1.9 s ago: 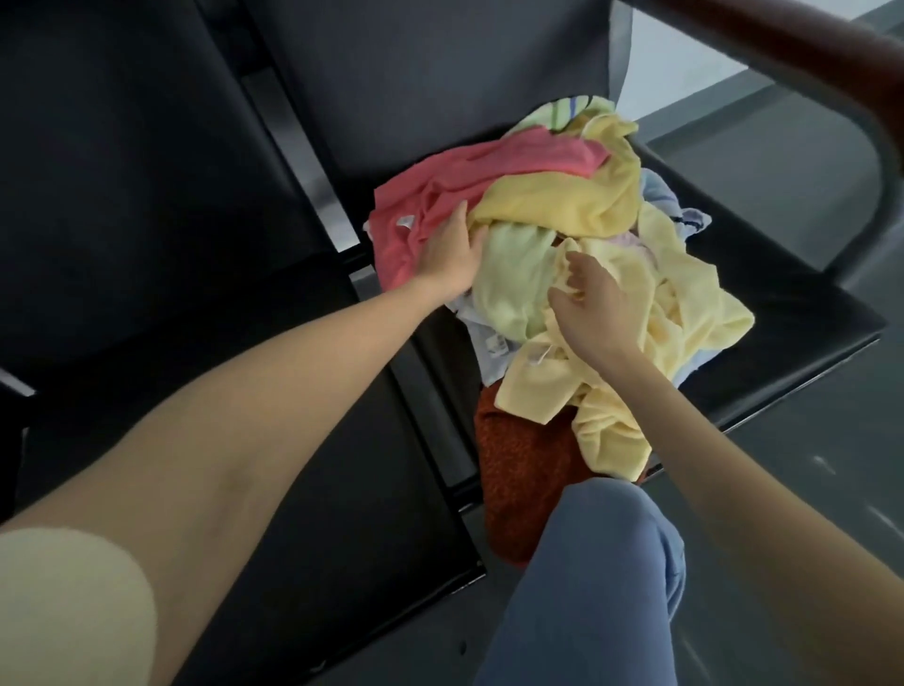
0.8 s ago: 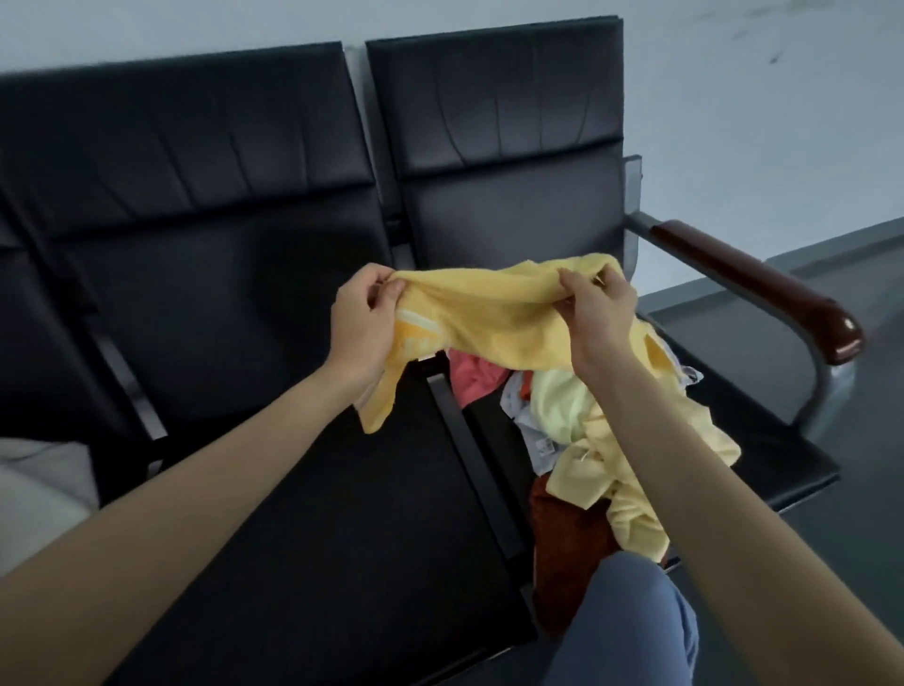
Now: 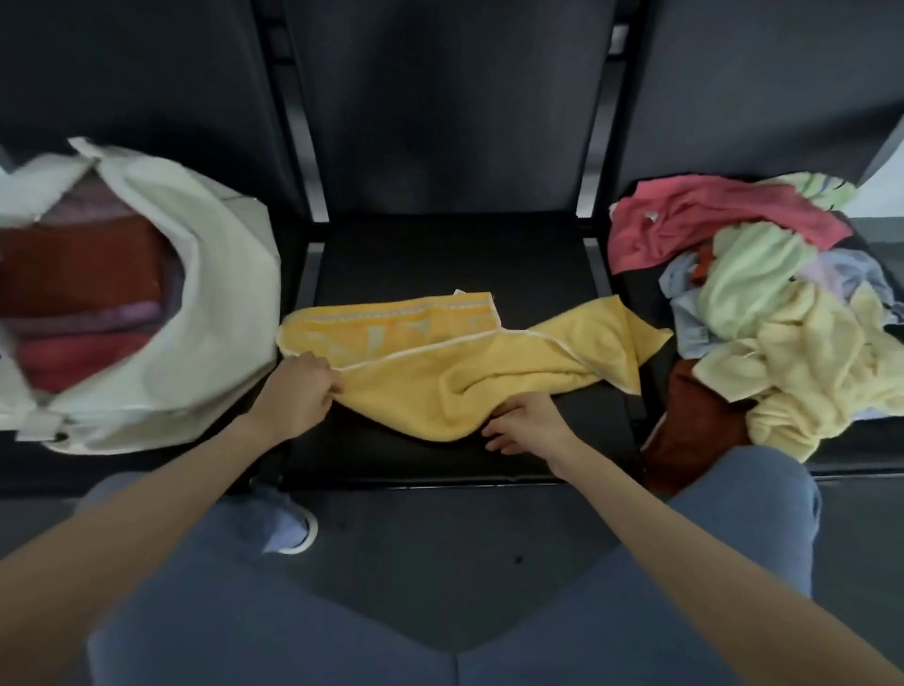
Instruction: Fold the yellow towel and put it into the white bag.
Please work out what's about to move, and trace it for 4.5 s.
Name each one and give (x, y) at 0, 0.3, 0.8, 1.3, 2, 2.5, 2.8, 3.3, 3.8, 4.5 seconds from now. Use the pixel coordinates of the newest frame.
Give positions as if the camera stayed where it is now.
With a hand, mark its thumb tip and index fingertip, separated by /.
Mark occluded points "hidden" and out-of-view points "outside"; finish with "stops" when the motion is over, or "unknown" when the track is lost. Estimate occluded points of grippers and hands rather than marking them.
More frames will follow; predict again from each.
yellow towel: (459, 371) (459, 370) (464, 368) (487, 369) (502, 376) (507, 374) (515, 373) (509, 372) (508, 368) (519, 347)
left hand: (320, 396)/(336, 398) (340, 369)/(322, 357) (333, 360)/(316, 363) (426, 310)/(428, 304) (505, 376)/(509, 356) (491, 315)/(492, 314) (502, 304)/(503, 302) (505, 318)/(507, 318) (419, 336)/(435, 321) (302, 297)/(306, 292)
right hand: (487, 429)/(487, 422) (578, 393)/(587, 375) (605, 370)/(605, 355) (535, 416)/(525, 390) (512, 457)/(548, 438) (585, 389)/(581, 380) (574, 346)/(571, 335) (539, 324)/(534, 296) (552, 307)/(553, 296) (686, 203)/(680, 198)

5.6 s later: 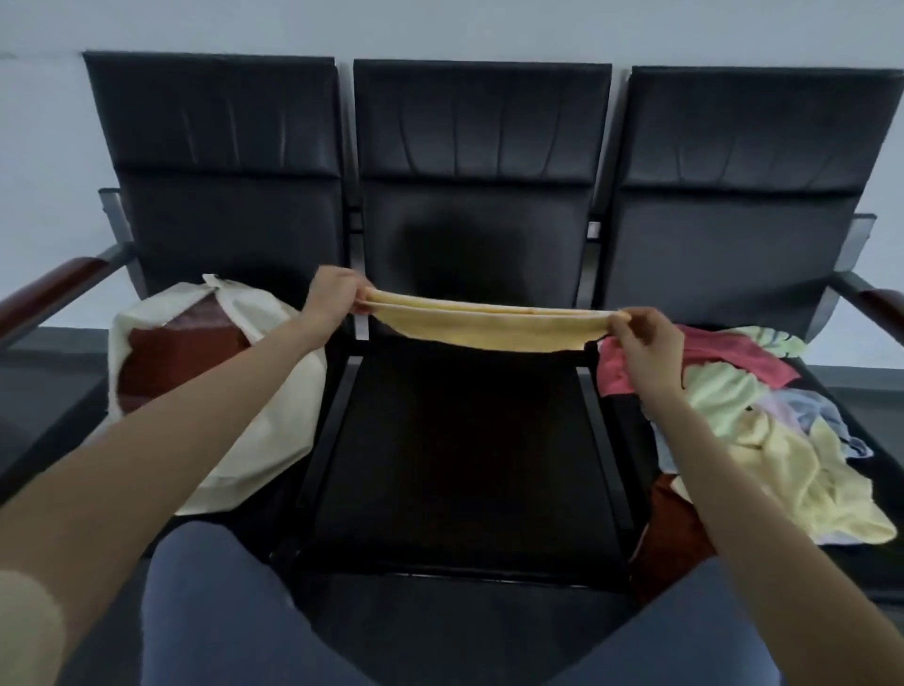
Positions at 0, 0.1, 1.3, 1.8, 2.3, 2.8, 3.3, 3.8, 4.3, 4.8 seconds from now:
yellow towel: (492, 325) (478, 359) (447, 455) (445, 453) (449, 456) (467, 459) (454, 455) (443, 469) (441, 462) (445, 486)
left hand: (353, 299)/(376, 294) (354, 355)/(377, 353) (538, 548)/(536, 539) (534, 545)/(530, 542) (521, 558)/(516, 547) (537, 558)/(516, 537) (455, 535)/(443, 532) (366, 527)/(362, 530) (384, 510)/(362, 501) (395, 548)/(391, 551)
right hand: (613, 320)/(613, 317) (597, 376)/(596, 374) (561, 485)/(561, 484) (540, 404)/(550, 402) (557, 409)/(560, 409) (576, 398)/(592, 394) (495, 347)/(500, 350) (448, 370)/(454, 374) (482, 471)/(490, 456) (482, 545)/(493, 552)

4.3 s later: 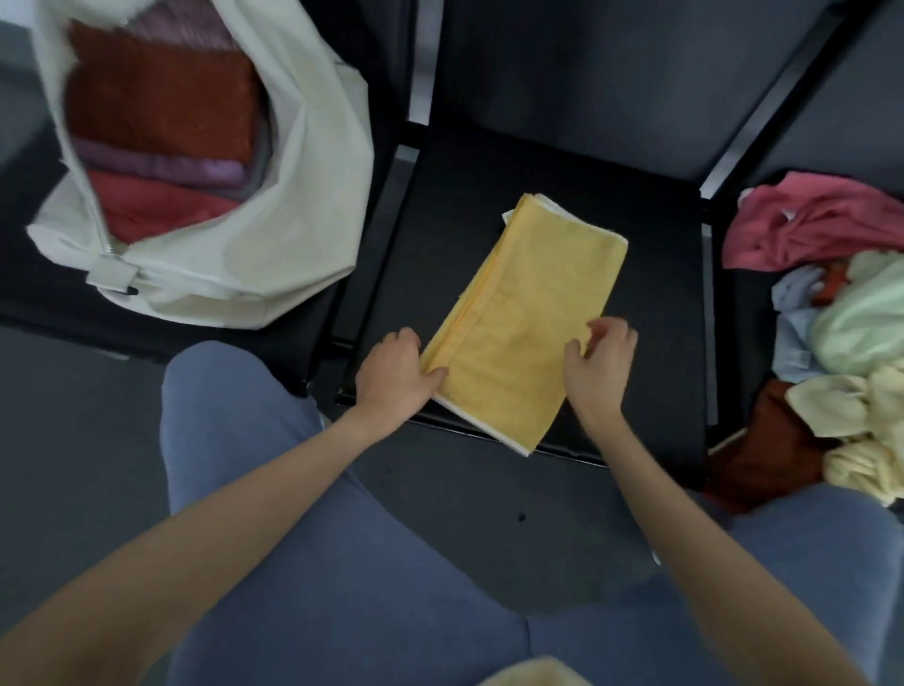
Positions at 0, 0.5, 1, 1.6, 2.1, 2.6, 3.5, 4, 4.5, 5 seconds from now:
yellow towel: (525, 322) (533, 356) (560, 343) (543, 337) (540, 347) (536, 399) (503, 388) (338, 329) (165, 34) (156, 156)
left hand: (447, 366)/(419, 349) (464, 417)/(457, 418) (484, 361)/(498, 369) (499, 399)/(508, 368) (487, 410)/(485, 409) (489, 359)/(480, 339) (476, 369)/(444, 353) (308, 287)/(273, 247) (76, 148)/(21, 151) outside/(21, 150)
right hand: (575, 343)/(588, 327) (562, 428)/(572, 436) (622, 423)/(604, 412) (566, 421)/(575, 359) (584, 417)/(578, 399) (588, 396)/(596, 379) (541, 388)/(555, 390) (367, 348)/(354, 309) (189, 60)/(218, 42) (177, 160)/(173, 130)

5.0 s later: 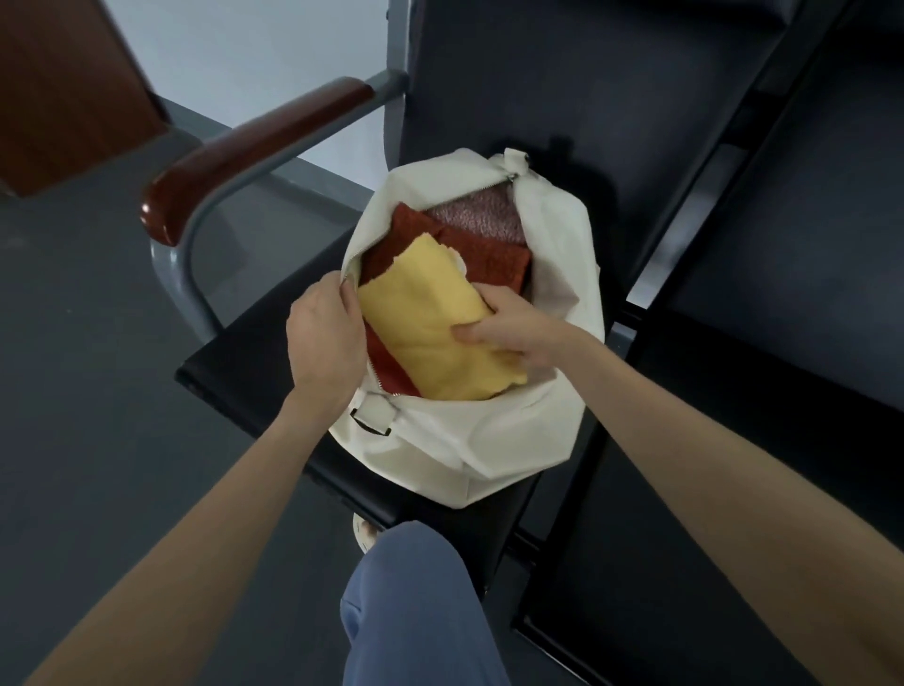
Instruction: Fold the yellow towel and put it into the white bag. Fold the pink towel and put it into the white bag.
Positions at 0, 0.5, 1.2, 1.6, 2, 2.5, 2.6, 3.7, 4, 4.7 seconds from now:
yellow towel: (431, 322) (388, 345) (396, 348) stops
left hand: (337, 278)/(345, 314) (335, 269)/(336, 298) (340, 273)/(335, 291) (573, 336)/(542, 296) outside outside outside outside outside (645, 603)/(637, 602)
right hand: (449, 332)/(447, 299) (402, 352)/(400, 316) (464, 328)/(440, 333) (761, 464)/(732, 411) outside outside outside outside outside outside

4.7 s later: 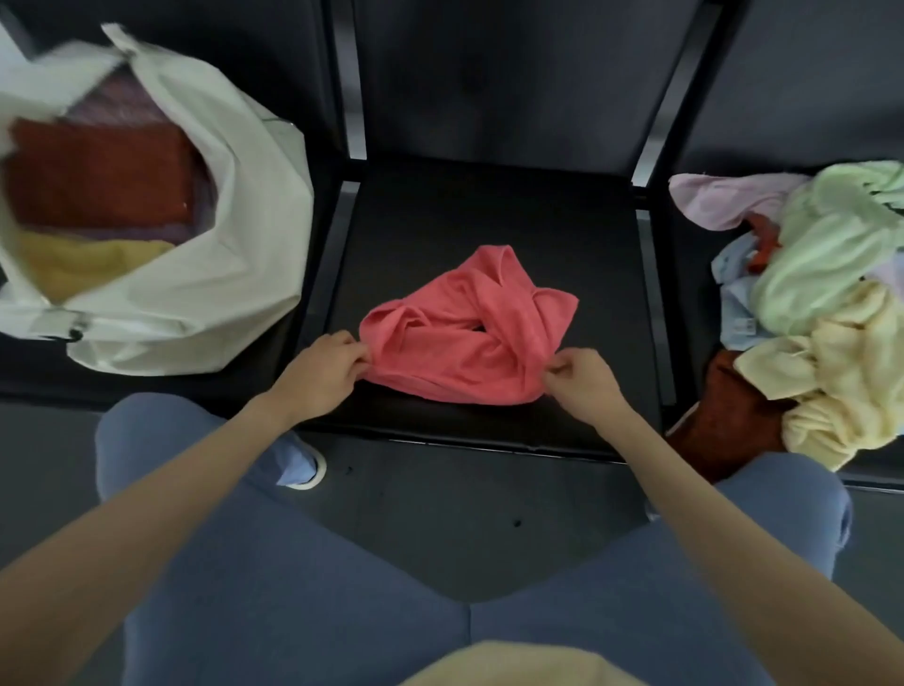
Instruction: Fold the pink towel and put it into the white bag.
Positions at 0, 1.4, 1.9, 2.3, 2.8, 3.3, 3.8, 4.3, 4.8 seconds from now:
pink towel: (469, 332) (461, 346) (463, 349) (475, 274) (451, 310) (462, 331) (469, 334) (468, 329) (462, 340)
left hand: (367, 364)/(369, 368) (443, 312)/(462, 268) (488, 300)/(487, 299) (431, 101)/(425, 111) (388, 181)/(383, 198) (379, 248)/(378, 262) (421, 291)/(409, 291) (434, 302)/(431, 307) (409, 301)/(397, 293)
right hand: (545, 375)/(549, 382) (513, 292)/(499, 292) (544, 323)/(535, 317) (608, 236)/(610, 226) (579, 312)/(583, 316) (470, 369)/(460, 371) (487, 383)/(485, 395) (441, 395)/(484, 366) (447, 406)/(444, 405)

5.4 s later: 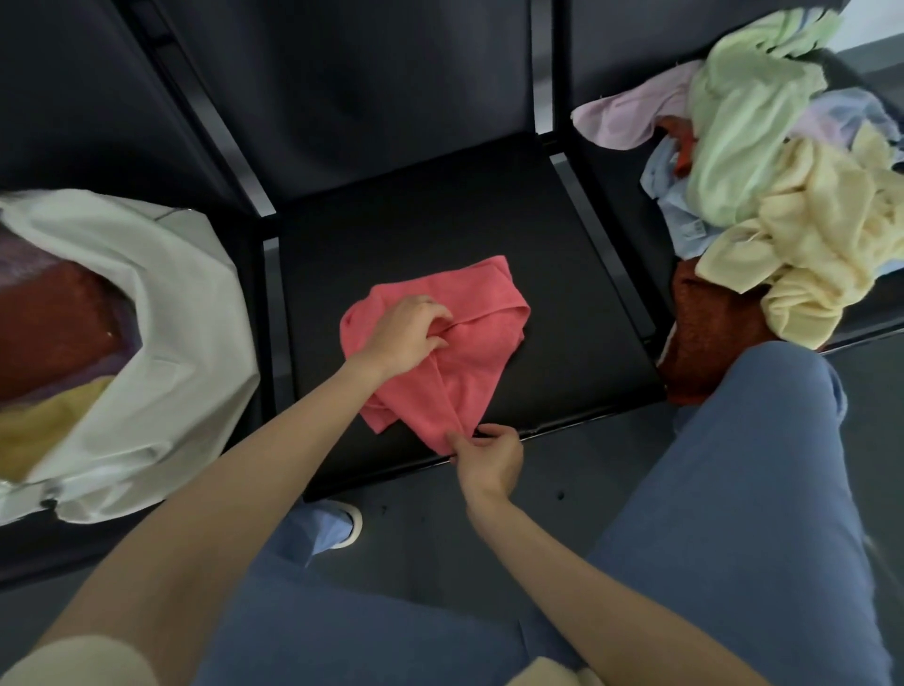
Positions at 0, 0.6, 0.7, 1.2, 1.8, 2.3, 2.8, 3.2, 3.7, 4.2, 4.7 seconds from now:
pink towel: (441, 354) (441, 350) (441, 350) (432, 332) (423, 182) (421, 203) (448, 68) (456, 254) (455, 327) (444, 319) (443, 316)
left hand: (445, 343)/(452, 321) (450, 314)/(444, 312) (425, 287)/(422, 286) (223, 253)/(225, 248) (109, 67)/(121, 56) (30, 13)/(98, 34) outside (278, 318)/(305, 305) (342, 449)/(337, 418) (540, 420)/(533, 409) (547, 398)/(540, 397)
right hand: (450, 428)/(478, 429) (460, 426)/(464, 431) (468, 422)/(471, 422) (557, 289)/(540, 280) outside outside outside (589, 287)/(584, 289) (552, 403)/(559, 411) (557, 426)/(567, 416) (549, 217)/(567, 224)

